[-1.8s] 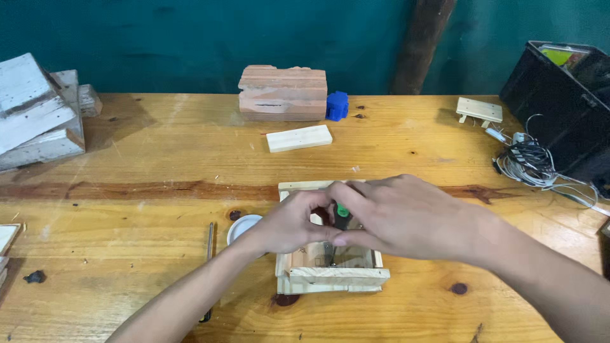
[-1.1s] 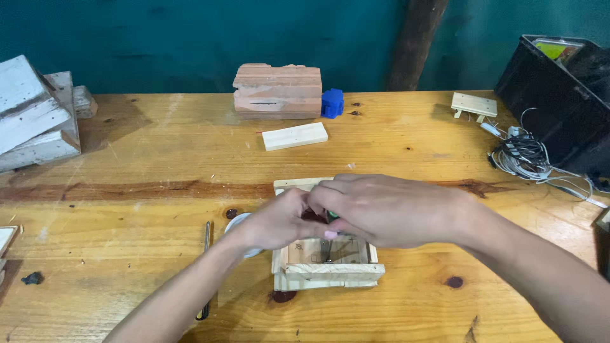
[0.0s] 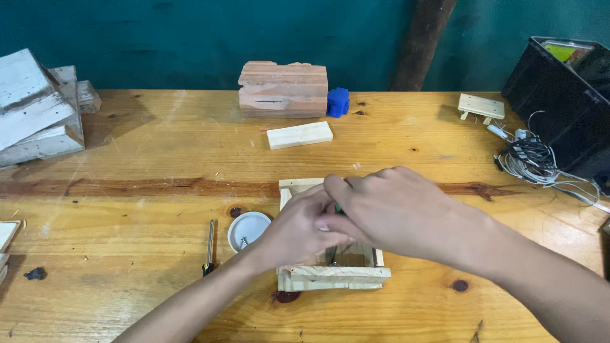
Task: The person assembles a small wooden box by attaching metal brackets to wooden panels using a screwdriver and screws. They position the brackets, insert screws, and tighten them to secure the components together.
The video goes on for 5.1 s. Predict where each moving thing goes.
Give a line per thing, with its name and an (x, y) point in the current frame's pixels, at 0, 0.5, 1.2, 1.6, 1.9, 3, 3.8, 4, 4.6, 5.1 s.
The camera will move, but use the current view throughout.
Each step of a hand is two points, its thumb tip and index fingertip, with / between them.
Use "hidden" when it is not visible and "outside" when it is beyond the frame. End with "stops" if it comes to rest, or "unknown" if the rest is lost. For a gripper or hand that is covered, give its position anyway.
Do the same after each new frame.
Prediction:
green and black screwdriver: (338, 217) (342, 224) (340, 232) (338, 232) (343, 225) (346, 222) (337, 230) (359, 220) (391, 232) (384, 226)
left hand: (356, 234)/(334, 219) (357, 235)/(339, 222) (356, 239)/(356, 210) (347, 237)/(341, 221) (351, 241)/(323, 223) (358, 244)/(334, 223) (361, 266)/(351, 236) (326, 251)/(338, 246) (328, 257)/(319, 255) (276, 226)/(261, 228)
right hand: (321, 225)/(346, 198) (358, 219)/(330, 221) (343, 266)/(322, 222) (336, 224)/(328, 212) (334, 251)/(325, 212) (331, 246)/(341, 205) (337, 231)/(341, 217) (355, 224)/(367, 209) (392, 227)/(401, 214) (386, 228)/(385, 202)

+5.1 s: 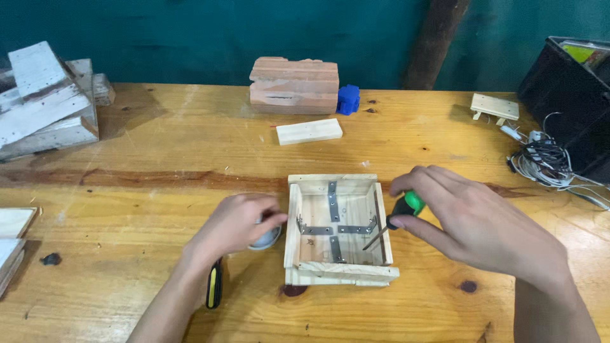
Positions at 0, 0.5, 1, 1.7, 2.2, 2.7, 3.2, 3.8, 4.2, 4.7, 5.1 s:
green and black screwdriver: (395, 219) (392, 210) (358, 224) (321, 207) (311, 219) (322, 216) (317, 211) (324, 188) (346, 162) stops
wooden panel with metal bracket: (348, 272) (348, 272) (348, 272) (356, 299) (442, 282) (445, 269) (432, 244) (422, 231) stops
left hand: (285, 218)/(271, 220) (303, 228)/(302, 214) (364, 240)/(368, 214) (336, 223)/(325, 203) (328, 227)/(325, 215) (334, 223)/(333, 212) (328, 217)/(328, 207) (338, 194)/(339, 182) (358, 174)/(355, 160) (353, 168)/(351, 161) (348, 168)/(349, 157)
right hand: (397, 221)/(396, 195) (410, 200)/(413, 183) (366, 266)/(393, 218) (364, 311)/(352, 292) (441, 292)/(434, 279) (459, 290)/(427, 264) (432, 259)/(412, 241) (420, 239)/(416, 223) (353, 171)/(356, 139) (346, 158)/(346, 138) (343, 155)/(342, 133)

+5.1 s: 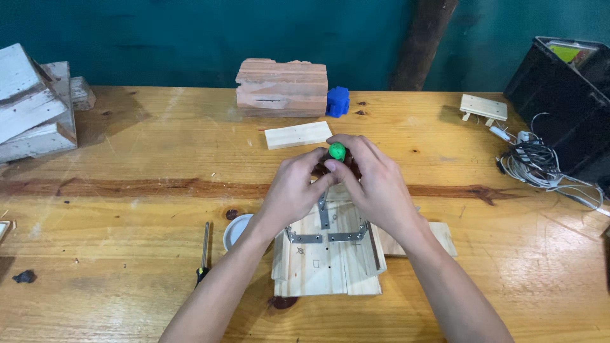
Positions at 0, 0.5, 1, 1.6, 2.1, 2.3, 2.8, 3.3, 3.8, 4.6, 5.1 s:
left hand: (337, 176)/(337, 165) (335, 175)/(333, 167) (329, 170)/(320, 168) (340, 179)/(332, 175) (327, 175)/(330, 166) (329, 171)/(321, 168) (333, 170)/(321, 164) (343, 180)/(330, 170) (331, 168)/(335, 160) (328, 170)/(334, 163) (332, 173)/(321, 168)
right hand: (331, 164)/(329, 141) (338, 157)/(331, 119) (320, 165)/(325, 128) (325, 160)/(330, 141) (328, 158)/(335, 132) (334, 152)/(326, 130) (319, 158)/(312, 132) (318, 153)/(320, 133) (339, 145)/(335, 126) (330, 145)/(324, 124) (320, 154)/(328, 123)

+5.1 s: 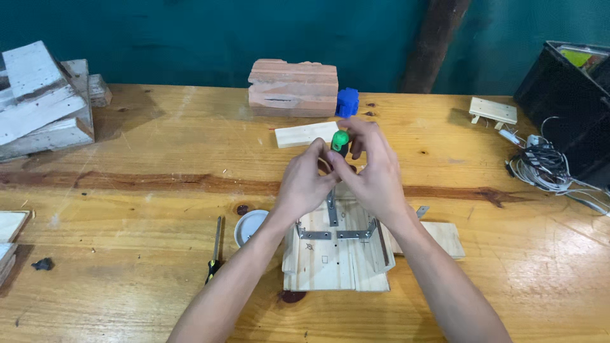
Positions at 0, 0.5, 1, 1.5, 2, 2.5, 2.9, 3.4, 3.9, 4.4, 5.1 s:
right hand: (333, 152)/(341, 122) (330, 156)/(346, 132) (341, 155)/(342, 129) (329, 160)/(347, 140) (342, 153)/(336, 128) (340, 155)/(337, 129) (329, 162)/(334, 125) (348, 150)/(335, 121) (343, 155)/(353, 131) (337, 157)/(343, 120) (340, 152)/(349, 125)

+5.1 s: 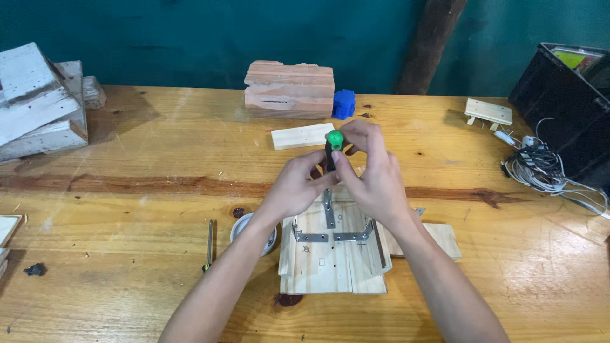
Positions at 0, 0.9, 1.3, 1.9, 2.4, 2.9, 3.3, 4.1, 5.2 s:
green and black screwdriver: (332, 160) (270, 137) (265, 138) (203, 129) (253, 142) (259, 143) (282, 156) (335, 225) (332, 205)
wooden panel with metal bracket: (332, 192) (332, 192) (332, 192) (332, 192) (325, 189) (324, 176) (349, 207) (437, 290) (437, 285)
left hand: (344, 173)/(335, 169) (296, 141)/(281, 142) (289, 143)/(277, 144) (223, 124)/(213, 139) (270, 138)/(254, 158) (278, 141)/(265, 158) (297, 161)/(284, 183) (357, 231)/(315, 245) (353, 212)/(342, 215)
right hand: (336, 153)/(345, 126) (336, 209)/(336, 214) (333, 202)/(321, 207) (253, 226)/(276, 222) (328, 194)/(324, 174) (328, 179)/(324, 167) (361, 212)/(351, 192) (436, 278)/(421, 269) (459, 285)/(459, 309)

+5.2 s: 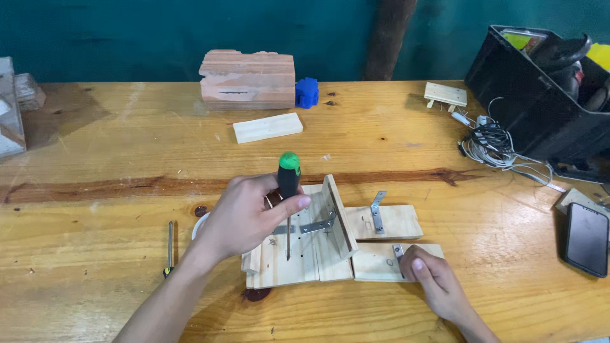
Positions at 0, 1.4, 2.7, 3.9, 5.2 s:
green and black screwdriver: (288, 192) (300, 187) (302, 167) (324, 171) (320, 166)
wooden panel with metal bracket: (397, 262) (389, 252) stops
left hand: (308, 197)/(300, 201) (318, 196)/(315, 196) (303, 184)/(304, 183) (327, 189)/(318, 183) (328, 186)/(332, 148)
right hand: (417, 260)/(418, 282) (396, 244)/(388, 245) (298, 167)/(300, 149) (311, 167)/(317, 151) (346, 226)/(339, 202)

